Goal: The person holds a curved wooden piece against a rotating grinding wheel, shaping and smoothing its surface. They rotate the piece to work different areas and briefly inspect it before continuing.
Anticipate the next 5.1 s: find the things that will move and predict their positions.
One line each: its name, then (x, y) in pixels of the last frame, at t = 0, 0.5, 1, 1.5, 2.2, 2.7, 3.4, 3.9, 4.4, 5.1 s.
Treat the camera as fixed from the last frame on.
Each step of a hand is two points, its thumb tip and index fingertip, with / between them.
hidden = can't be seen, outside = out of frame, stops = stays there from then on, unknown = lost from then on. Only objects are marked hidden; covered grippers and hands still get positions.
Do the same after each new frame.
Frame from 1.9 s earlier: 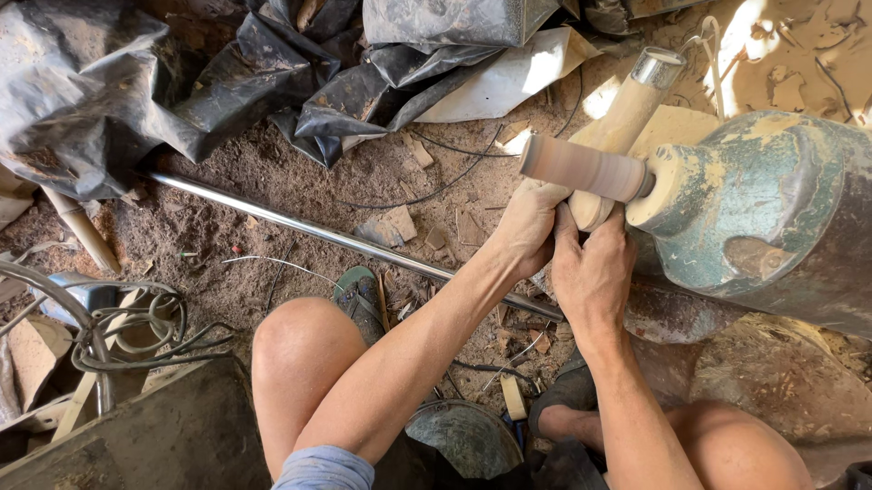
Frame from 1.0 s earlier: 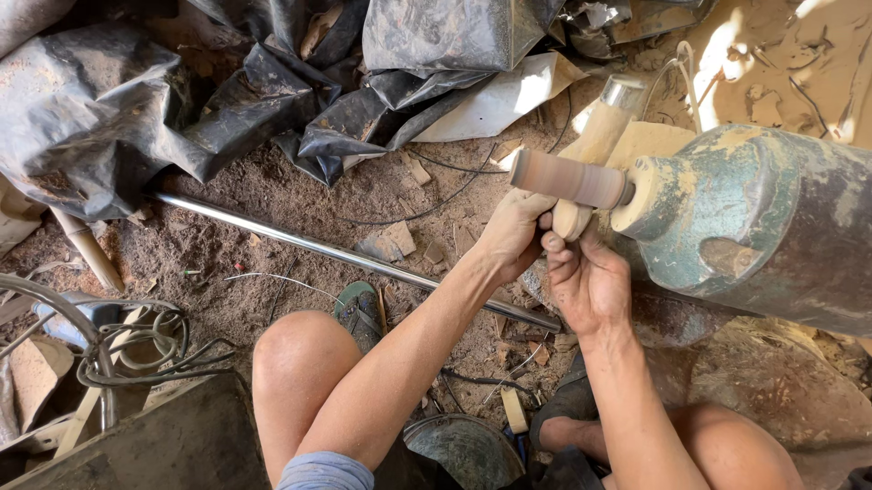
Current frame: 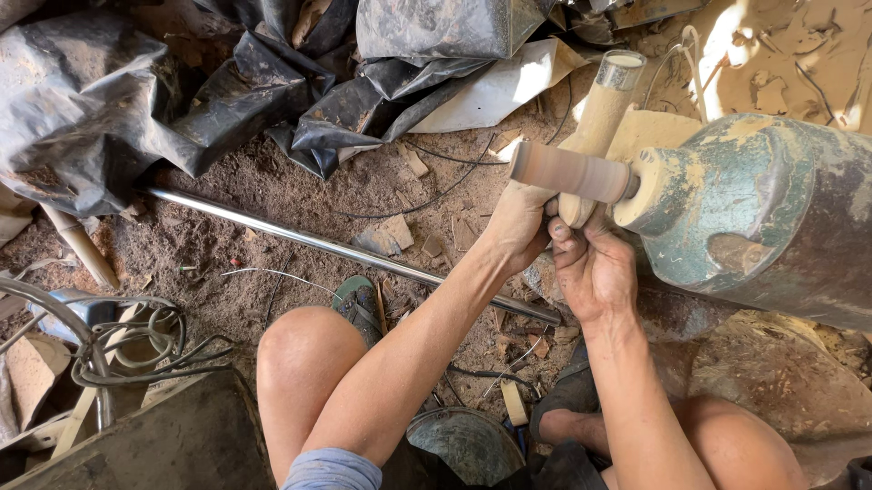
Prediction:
curved wooden handle with metal ferrule: (595, 136) (595, 138) (594, 134) (574, 134) (576, 136) (572, 137) (576, 139) (579, 188) (590, 136) (594, 137)
left hand: (568, 172)/(569, 178) (566, 184)/(569, 202) (567, 181)/(573, 187) (555, 179)/(571, 188) (567, 181)/(576, 179) (563, 180)/(573, 194) (570, 181)/(577, 191) (554, 181)/(576, 178) (565, 169)/(575, 166) (565, 184)/(578, 197)
right hand: (594, 208)/(576, 189) (604, 209)/(582, 193) (607, 208)/(582, 194) (600, 215)/(575, 204) (609, 203)/(587, 186) (609, 211)/(591, 192) (613, 210)/(596, 190) (598, 223)/(564, 217) (603, 205)/(581, 191) (608, 211)/(579, 199)

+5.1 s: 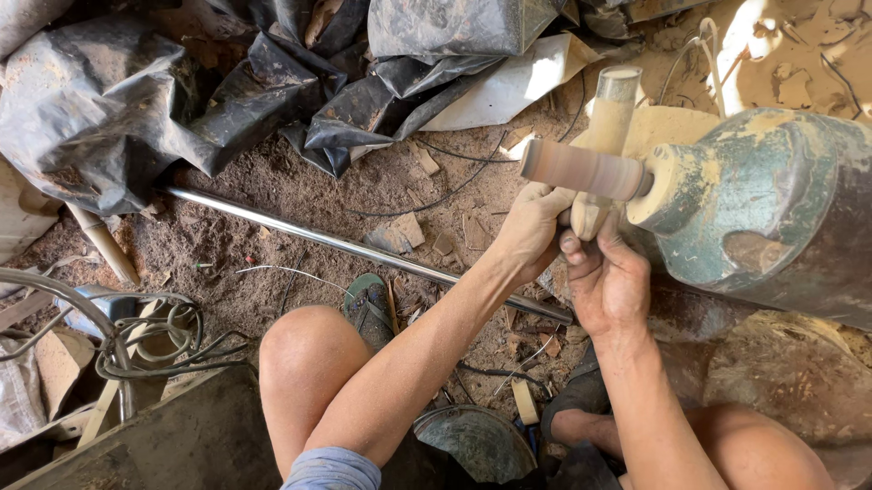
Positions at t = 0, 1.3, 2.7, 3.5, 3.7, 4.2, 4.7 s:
curved wooden handle with metal ferrule: (605, 142) (618, 144) (595, 142) (598, 148) (595, 149) (580, 238) (590, 212)
left hand: (575, 188)/(588, 201) (566, 191)/(578, 204) (559, 184)/(580, 192) (569, 186)/(592, 184) (570, 184)/(591, 180) (556, 213)/(583, 219) (576, 191)/(603, 187)
right hand: (618, 216)/(589, 204) (596, 227)/(577, 205) (564, 212)/(552, 235) (578, 227)/(565, 264) (574, 228)/(564, 267) (568, 281)/(561, 293) (570, 235)/(579, 235)

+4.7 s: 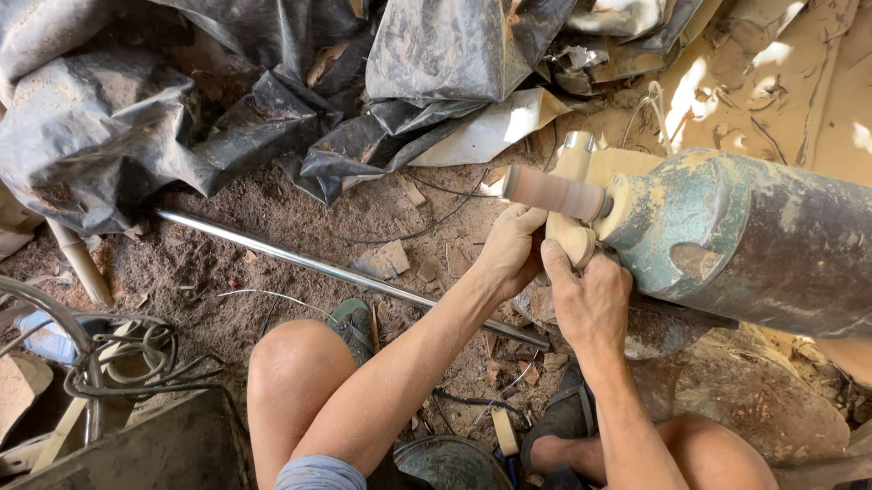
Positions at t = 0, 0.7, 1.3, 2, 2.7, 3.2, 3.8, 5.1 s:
curved wooden handle with metal ferrule: (565, 222) (560, 276) (596, 342) (585, 341) (547, 268) (568, 246) (568, 252) (554, 285)
left hand: (553, 206)/(576, 203) (504, 259)/(486, 214) (596, 455)/(599, 439) (578, 450)/(593, 433) (526, 218)/(540, 219) (535, 195)/(546, 193) (539, 199)/(553, 200) (540, 220)/(559, 215)
right hand: (548, 237)/(556, 241) (612, 290)/(584, 284) (642, 286)/(587, 265) (632, 300)/(575, 264) (565, 248)/(530, 240) (584, 220)/(547, 212) (585, 222)/(553, 213) (586, 256)/(547, 242)

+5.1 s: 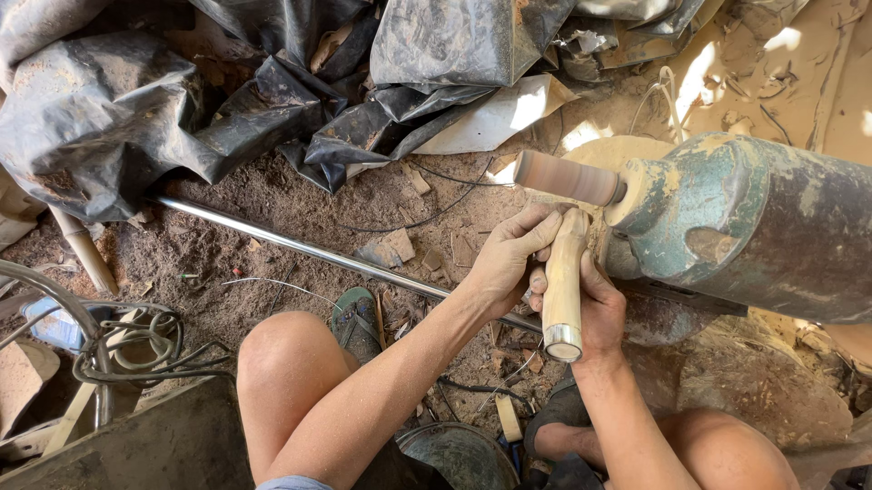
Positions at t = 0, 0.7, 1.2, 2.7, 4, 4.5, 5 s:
curved wooden handle with metal ferrule: (563, 283) (578, 249) (576, 244) (560, 232) (569, 225) (570, 248) (571, 223)
left hand: (549, 217)/(568, 212) (551, 199)/(565, 191) (552, 194)/(563, 196) (568, 257)/(549, 238) (591, 242)/(557, 238) (585, 280)/(549, 280) (584, 239)/(568, 209)
right hand: (596, 254)/(555, 239) (597, 218)/(559, 208) (601, 217)/(564, 208) (595, 219)/(574, 196) (604, 202)/(570, 191) (601, 233)/(573, 210) (607, 208)/(580, 192)

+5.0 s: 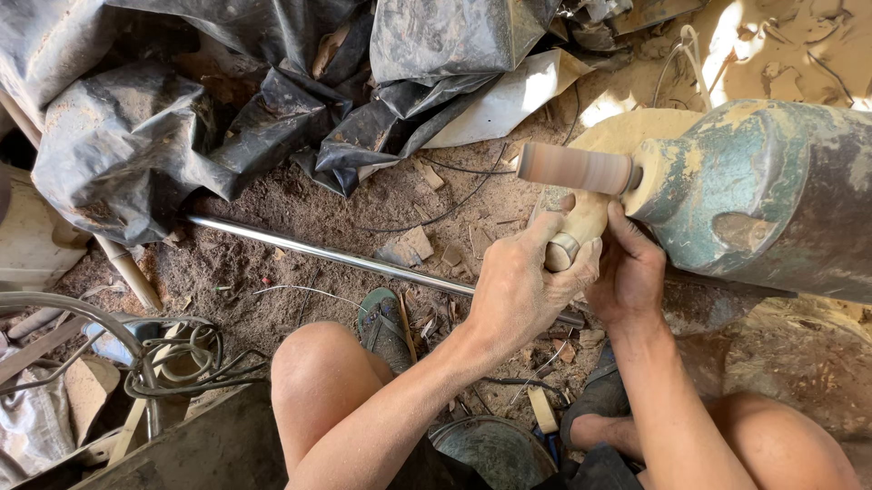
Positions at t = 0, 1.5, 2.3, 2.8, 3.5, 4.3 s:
curved wooden handle with metal ferrule: (579, 227) (578, 247) (574, 255) (576, 258) (559, 311) (605, 349)
left hand: (591, 249)/(572, 216) (556, 277)/(558, 232) (551, 285)/(553, 255) (561, 286)/(557, 252) (523, 290)/(560, 258) (573, 316)/(583, 286)
right hand: (619, 207)/(589, 190) (592, 220)/(555, 200) (588, 233)/(556, 209) (588, 235)/(565, 208) (565, 379)/(566, 322) (637, 442)/(578, 364)

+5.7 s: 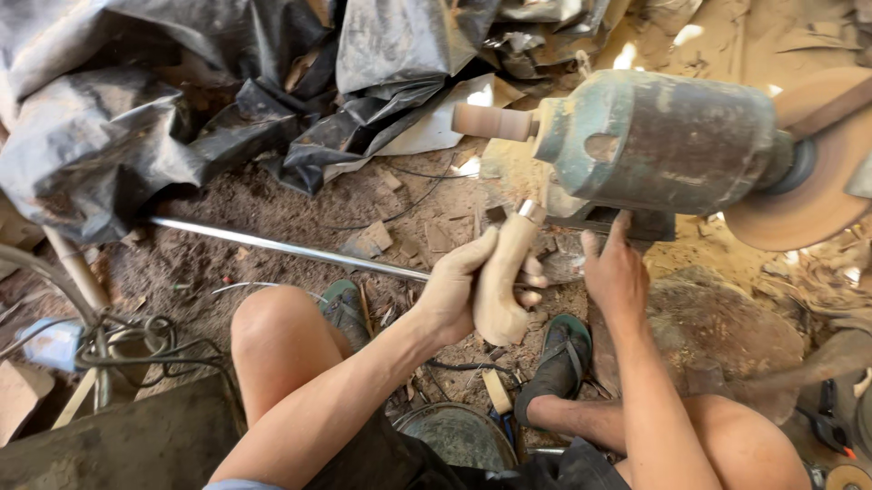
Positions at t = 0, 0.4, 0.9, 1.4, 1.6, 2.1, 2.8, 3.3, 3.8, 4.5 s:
curved wooden handle with metal ferrule: (503, 275) (509, 272) (511, 269) (499, 262) (481, 240) (497, 219) (510, 178) (513, 173) (514, 192) (511, 175)
left hand: (488, 222)/(532, 248) (493, 227)/(539, 242) (493, 229)/(529, 232) (472, 220)/(511, 227) (474, 194)/(504, 209) (454, 173)/(474, 171) (492, 141)/(505, 143) (492, 134)/(505, 136) (486, 153)/(507, 149) (492, 138)/(501, 135)
right hand: (588, 230)/(632, 212) (594, 230)/(632, 217) (594, 226)/(639, 207) (588, 240)/(606, 230) (525, 260)/(530, 229) (501, 233)/(494, 231) (505, 176)/(496, 170) (508, 164)/(499, 155) (503, 209)/(501, 193) (506, 172)/(503, 159)

